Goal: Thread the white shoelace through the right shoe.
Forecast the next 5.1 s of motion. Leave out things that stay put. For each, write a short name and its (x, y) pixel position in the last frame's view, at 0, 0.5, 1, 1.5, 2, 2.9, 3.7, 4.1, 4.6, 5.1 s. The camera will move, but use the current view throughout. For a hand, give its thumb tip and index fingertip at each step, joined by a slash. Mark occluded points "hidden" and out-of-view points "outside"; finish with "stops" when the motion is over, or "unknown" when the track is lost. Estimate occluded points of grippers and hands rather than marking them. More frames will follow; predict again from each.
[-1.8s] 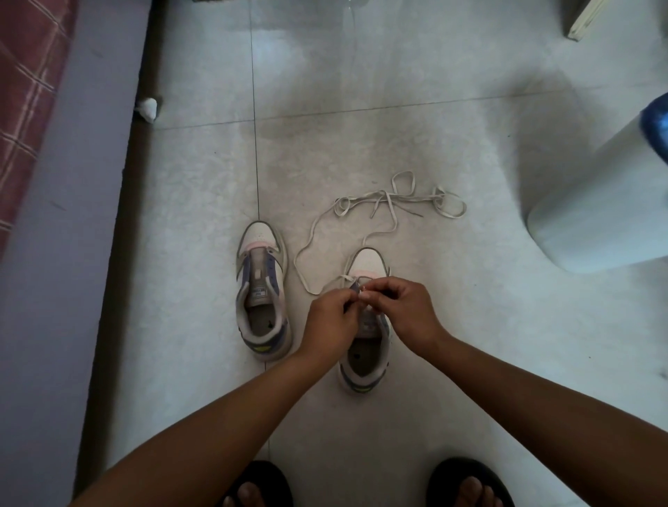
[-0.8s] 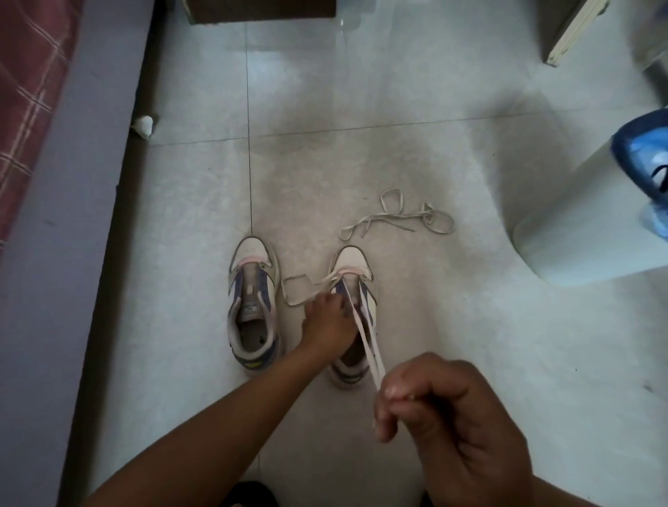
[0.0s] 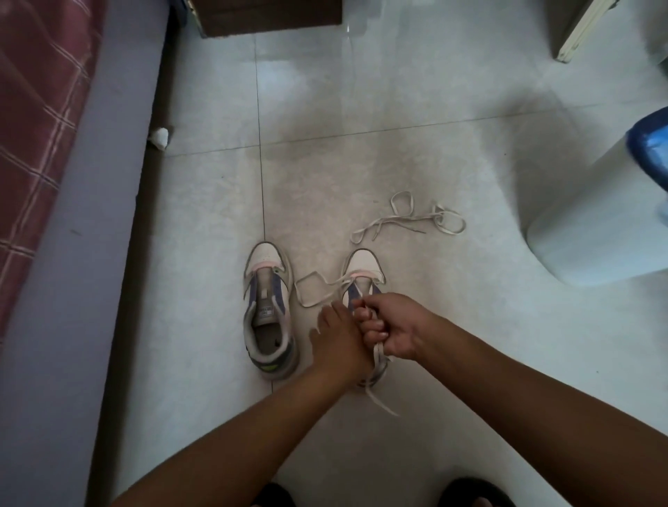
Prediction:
white shoelace: (371, 324) (388, 331) (391, 339) (381, 328) (387, 335) (393, 344) (380, 336) (373, 286) (372, 278) (373, 287)
left hand: (366, 338)/(342, 313) (363, 306)/(343, 298) (375, 315)/(345, 297) (375, 316)/(342, 301) (367, 320)/(341, 298) (376, 323)/(380, 334) (345, 309)/(354, 321) (266, 274)/(270, 295) (158, 164)/(169, 187) (192, 172)/(201, 147)
right hand: (361, 300)/(360, 303) (389, 375)/(390, 422) (347, 283)/(368, 285) (367, 300)/(364, 304) (373, 292)/(370, 307) (375, 339)/(368, 341) (401, 325)/(395, 323) (504, 287)/(510, 302) outside (542, 190)/(543, 181)

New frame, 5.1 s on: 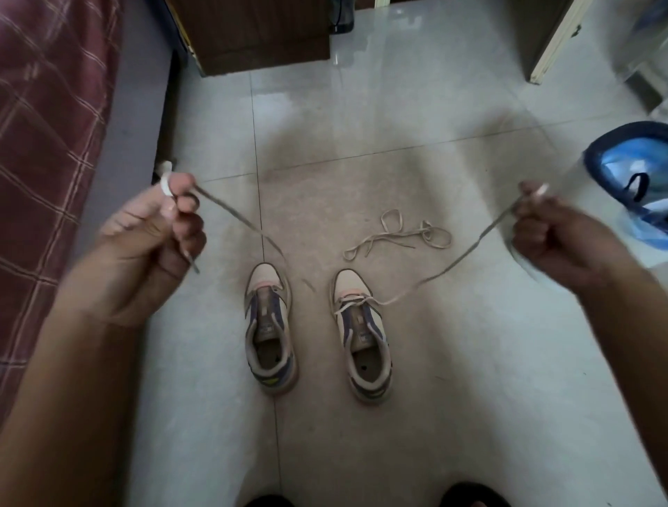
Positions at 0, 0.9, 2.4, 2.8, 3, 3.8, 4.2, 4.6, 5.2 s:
white and purple sneaker: (361, 335) (361, 335) (360, 330) (359, 331) (359, 331) (356, 333) (356, 330) (354, 319) (355, 316)
white shoelace: (359, 300) (356, 301) (355, 300) (355, 300) (354, 301) (344, 301) (343, 303) (347, 294) (352, 311)
left hand: (199, 209)/(207, 189) (337, 308)/(332, 302) (358, 322)/(346, 302) (344, 325)/(340, 299) (341, 323)/(339, 304) (343, 315)/(334, 305) (352, 342)/(333, 322) (347, 339)/(336, 325) (355, 336)/(372, 351)
right hand: (509, 207)/(507, 200) (370, 305)/(374, 304) (361, 313)/(368, 307) (365, 312)/(365, 303) (368, 311)/(361, 299) (366, 343)/(360, 330) (357, 305)/(355, 305) (359, 319)/(356, 327) (367, 364)/(361, 348)

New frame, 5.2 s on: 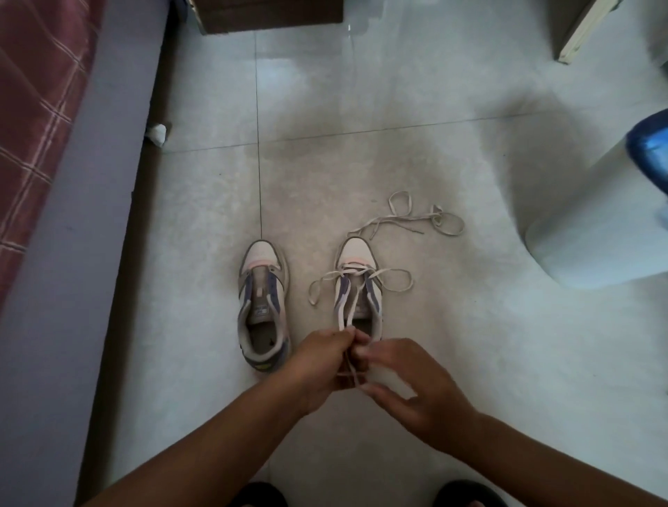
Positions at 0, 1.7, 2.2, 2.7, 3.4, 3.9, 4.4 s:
white and purple sneaker: (358, 303) (356, 316) (357, 329) (378, 310) (394, 292) (371, 322) (369, 342)
white shoelace: (355, 298) (367, 342) (367, 342) (381, 320) (398, 272) (380, 316) (379, 336)
left hand: (357, 325)/(375, 342) (377, 351)/(338, 327) (348, 344)/(331, 328) (363, 332)/(357, 313) (359, 324)/(378, 306) (357, 341)/(356, 328) (365, 358)/(344, 356)
right hand: (370, 357)/(364, 339) (389, 336)/(394, 340) (371, 347)/(382, 318) (368, 348)/(383, 348) (419, 266)/(415, 262) (373, 362)/(393, 340) (389, 349)/(387, 376)

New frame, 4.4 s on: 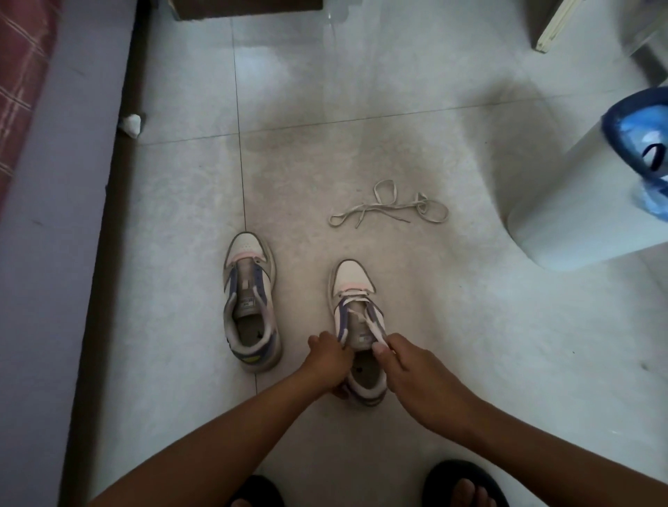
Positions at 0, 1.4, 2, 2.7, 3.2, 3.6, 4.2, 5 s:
white shoelace: (368, 322) (367, 338) (359, 307) (362, 290) (356, 307) stops
left hand: (355, 346)/(334, 345) (382, 348)/(398, 376) (279, 300)/(292, 323) (38, 40)/(104, 39) (321, 309)/(327, 310) (329, 309)/(332, 312) (334, 310)/(331, 312) (345, 322)/(344, 322)
right hand: (378, 334)/(377, 362) (395, 335)/(389, 347) (442, 292)/(445, 311) outside/(657, 74) (386, 304)/(389, 304) (382, 310)/(381, 316) (372, 311)/(376, 320) (374, 310)/(378, 320)

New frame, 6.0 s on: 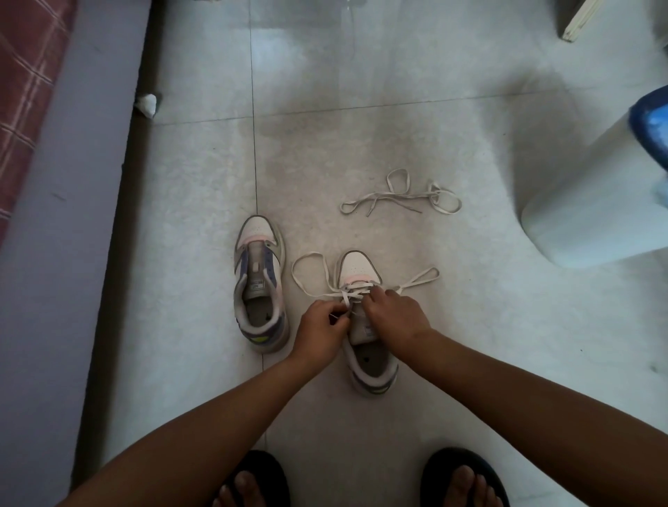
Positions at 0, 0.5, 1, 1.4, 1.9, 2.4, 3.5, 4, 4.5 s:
white and purple sneaker: (364, 322) (365, 324) (366, 324) (364, 309) (368, 278) (366, 279) (363, 238) (360, 283) (360, 283)
white shoelace: (358, 293) (359, 294) (359, 293) (360, 290) (372, 268) (375, 279) (366, 279) (367, 298) (368, 310)
left hand: (345, 314)/(352, 311) (345, 313)/(349, 310) (353, 319)/(347, 304) (377, 344)/(329, 308) (336, 272)/(320, 273) (371, 341)/(371, 369) (378, 280)/(335, 246) (355, 303)/(366, 329) (375, 344)/(387, 363)
right hand: (375, 308)/(367, 295) (374, 335)/(366, 320) (359, 310)/(357, 308) (359, 309)/(348, 304) (385, 373)/(369, 367) (383, 289)/(362, 307) (355, 386)/(360, 421) (373, 391)/(368, 380) (384, 312)/(358, 326)

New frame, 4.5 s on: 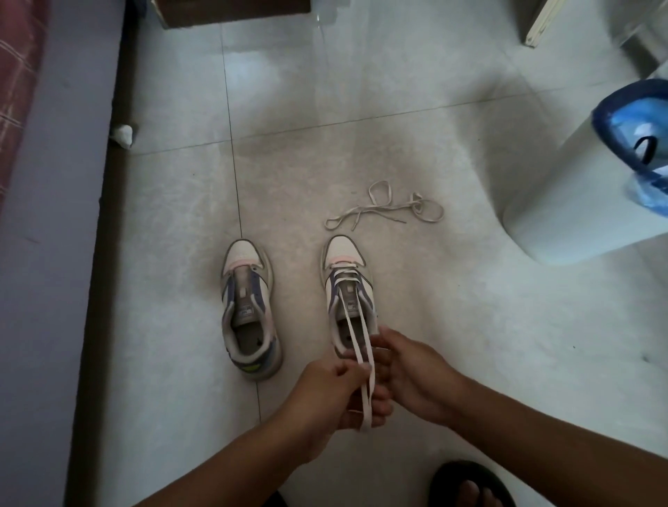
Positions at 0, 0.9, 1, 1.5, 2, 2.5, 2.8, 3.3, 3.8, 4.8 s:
white shoelace: (358, 329) (348, 294) (347, 290) (345, 278) stops
left hand: (368, 364)/(381, 383) (297, 296)/(305, 311) (276, 273)/(282, 290) (201, 188)/(216, 209) (226, 215)/(237, 223) (311, 271)/(317, 279) (318, 289)/(317, 283) (321, 287)/(319, 281) (332, 293)/(332, 288) (334, 299)/(339, 297)
right hand: (375, 329)/(350, 346) (403, 326)/(406, 333) (426, 316)/(433, 331) (564, 175)/(556, 176) (466, 214)/(447, 229) (371, 285)/(371, 278) (369, 286)/(371, 278) (363, 293)/(362, 286) (370, 284)/(379, 264) (355, 310)/(355, 302)

